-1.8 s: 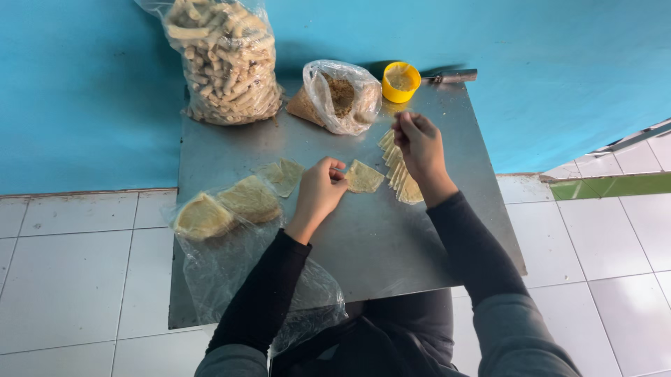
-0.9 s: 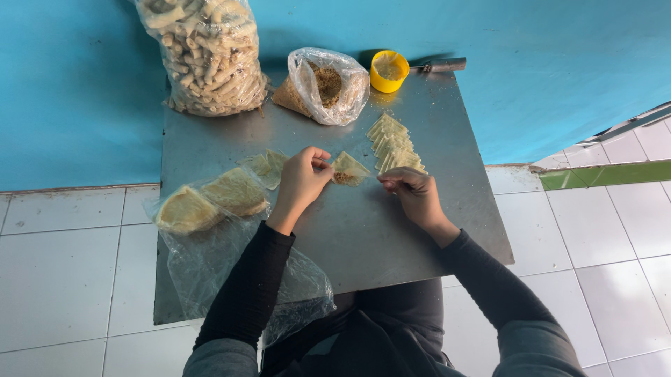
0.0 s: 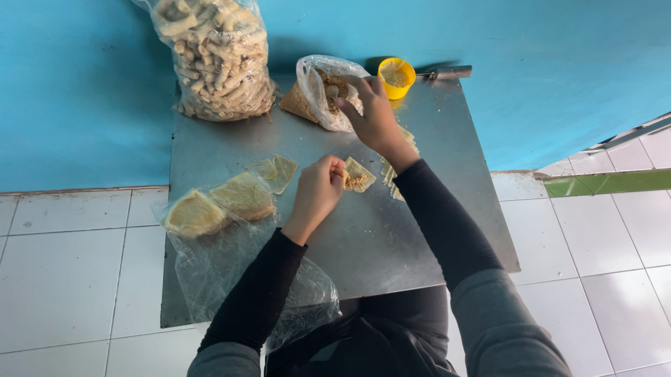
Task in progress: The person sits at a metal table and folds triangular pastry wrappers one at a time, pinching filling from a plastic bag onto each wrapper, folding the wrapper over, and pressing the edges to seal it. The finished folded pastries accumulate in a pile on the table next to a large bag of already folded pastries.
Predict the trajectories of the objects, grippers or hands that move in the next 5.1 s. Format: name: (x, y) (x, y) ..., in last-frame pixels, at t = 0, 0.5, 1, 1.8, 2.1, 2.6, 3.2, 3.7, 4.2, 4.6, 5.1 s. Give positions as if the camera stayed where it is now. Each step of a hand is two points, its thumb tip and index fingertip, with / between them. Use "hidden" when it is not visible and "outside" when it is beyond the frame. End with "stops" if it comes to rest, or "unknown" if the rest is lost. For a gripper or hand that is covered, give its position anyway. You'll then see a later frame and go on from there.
triangular pastry wrapper: (358, 176) (358, 174) (356, 176) (350, 171) (353, 170) (352, 180) (356, 175) (355, 169) (356, 168) (355, 154) (344, 114)
left hand: (339, 172)/(341, 165) (346, 178)/(346, 175) (346, 182)/(345, 181) (347, 189)/(343, 177) (351, 177)/(343, 174) (347, 171)/(347, 171) (353, 172)/(347, 168) (356, 171)/(344, 169) (348, 164)/(343, 164) (347, 140)/(338, 133) (344, 101)/(327, 93)
right hand: (340, 102)/(347, 79) (378, 180)/(380, 172) (373, 175)/(376, 171) (352, 191)/(350, 178) (356, 185)/(355, 177) (358, 174)/(358, 172) (358, 174)/(364, 168) (359, 167)/(366, 165) (362, 164)/(366, 160) (358, 146)/(366, 139) (405, 123)/(412, 122)

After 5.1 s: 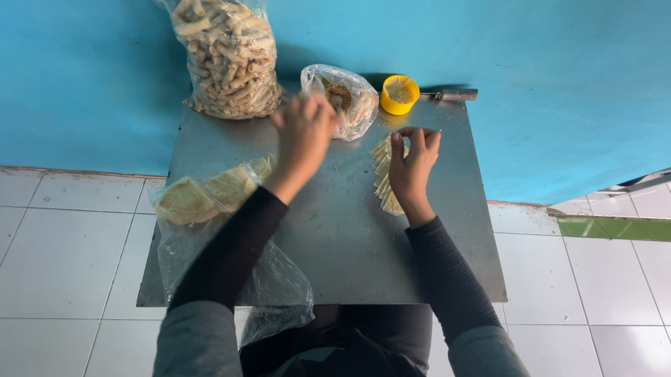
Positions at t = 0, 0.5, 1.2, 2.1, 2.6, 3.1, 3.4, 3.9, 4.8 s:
small clear plastic spoon: (337, 103) (337, 103) (337, 103) (337, 103) (337, 103) (337, 103) (337, 103) (339, 101) (358, 139)
triangular pastry wrapper: (393, 200) (393, 200) (398, 202) (401, 198) (430, 171) (350, 186) (348, 185) (343, 184) (342, 184)
left hand: (334, 107)/(319, 97) (344, 97)/(338, 68) (384, 200)/(385, 198) (391, 197)/(392, 195) (385, 199)/(391, 202) (339, 172)/(336, 168) (335, 181)/(330, 170) (330, 187)/(326, 174) (326, 184)/(323, 171)
right hand: (393, 134)/(401, 135) (419, 128)/(426, 130) (402, 216)/(402, 200) (402, 211)/(407, 199) (433, 163)/(435, 160) (350, 172)/(354, 164) (352, 143)/(348, 116) (347, 93)/(347, 92) (401, 131)/(390, 133)

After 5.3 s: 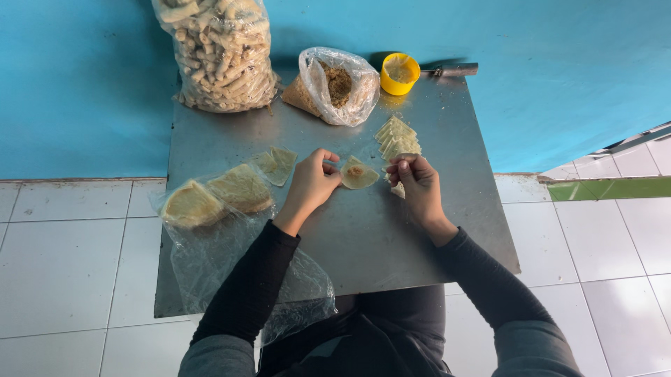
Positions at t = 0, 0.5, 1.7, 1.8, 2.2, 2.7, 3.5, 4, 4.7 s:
small clear plastic spoon: (362, 171) (361, 183) (337, 97) stops
left hand: (340, 175)/(335, 160) (342, 171)/(336, 161) (350, 174)/(345, 165) (351, 174)/(345, 165) (350, 174)/(346, 167) (351, 179)/(347, 175) (351, 172)/(349, 173) (354, 178)/(349, 174) (353, 170)/(348, 168)
right hand: (402, 162)/(393, 163) (398, 192)/(392, 190) (374, 181)/(378, 174) (374, 178)/(378, 173) (364, 181)/(364, 168) (361, 187)/(357, 175) (361, 176)/(364, 170) (361, 177)/(363, 169) (358, 172)/(362, 165)

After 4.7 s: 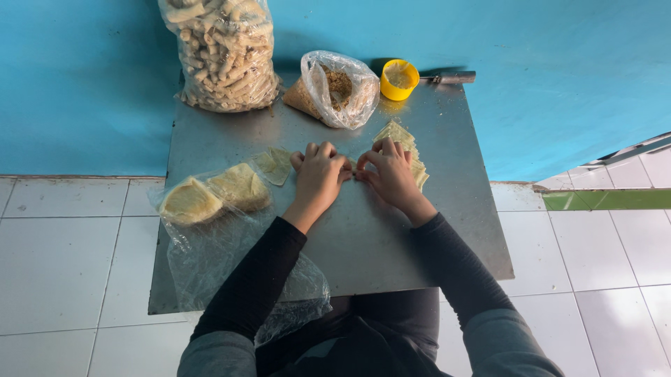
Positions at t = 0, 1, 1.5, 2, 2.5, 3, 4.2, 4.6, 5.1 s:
triangular pastry wrapper: (353, 171) (350, 119) hidden hidden hidden hidden hidden hidden hidden
triangular pastry wrapper: (412, 177) (412, 177) (412, 177) (421, 178) (442, 146) (395, 149) (341, 180) stops
triangular pastry wrapper: hidden hidden hidden hidden (438, 148) (395, 150) (392, 147) (369, 163) (369, 163)
left hand: (352, 171)/(346, 169) (352, 114)/(345, 107) unknown
right hand: (356, 173)/(360, 166) (400, 135)/(401, 133) (419, 149)/(421, 145) (428, 188)/(431, 179) (443, 137)/(440, 138) (404, 156)/(396, 156) (398, 145)/(396, 139) (359, 188)/(358, 176) (342, 126)/(341, 102)

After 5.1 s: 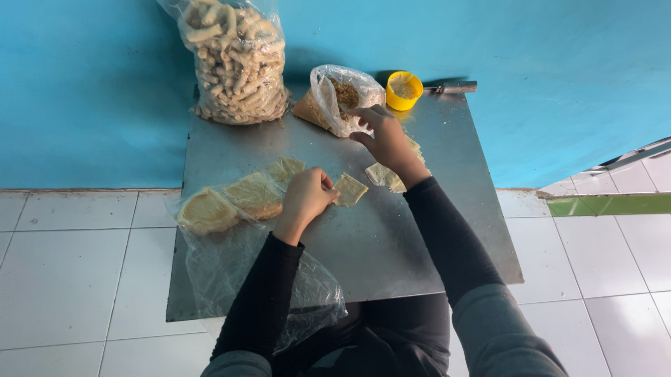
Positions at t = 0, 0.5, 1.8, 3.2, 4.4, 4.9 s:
small clear plastic spoon: (346, 110) (351, 102) (350, 193) (345, 110) stops
right hand: (353, 135)/(352, 113) (370, 91)/(367, 93) (384, 196)/(379, 194) (362, 188)/(366, 183) (348, 206)/(348, 192) (346, 190)/(353, 182)

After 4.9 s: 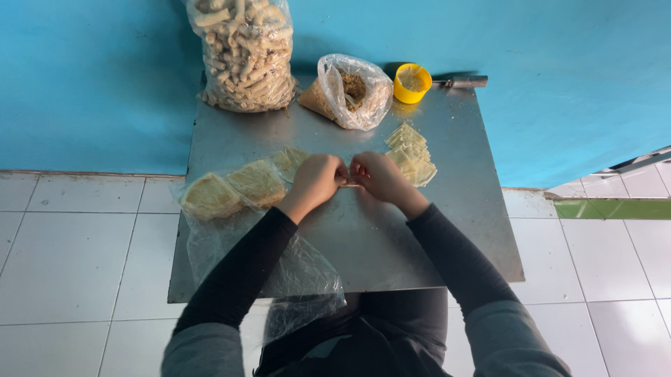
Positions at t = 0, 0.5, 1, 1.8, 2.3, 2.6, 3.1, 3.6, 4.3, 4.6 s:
small clear plastic spoon: (350, 101) (350, 101) (350, 101) (350, 101) (350, 101) (350, 101) (350, 101) (357, 92) (367, 121) (370, 165)
triangular pastry wrapper: (349, 182) (348, 175) (353, 172) (348, 165) (345, 131) hidden hidden hidden hidden hidden
triangular pastry wrapper: (395, 158) hidden hidden hidden hidden (362, 163) (369, 168) stops
left hand: (345, 178)/(341, 174) (347, 174)/(338, 173) (347, 173)/(341, 170) (339, 159)/(335, 150) (351, 127)/(336, 128) unknown
right hand: (349, 181)/(356, 173) (354, 175)/(360, 170) (358, 171)/(361, 167) (350, 160)/(359, 147) (378, 170)/(383, 161) (362, 169)/(366, 165) (369, 117)/(371, 102) (385, 81)/(377, 83) (414, 109)/(402, 114) (412, 152)/(400, 157)

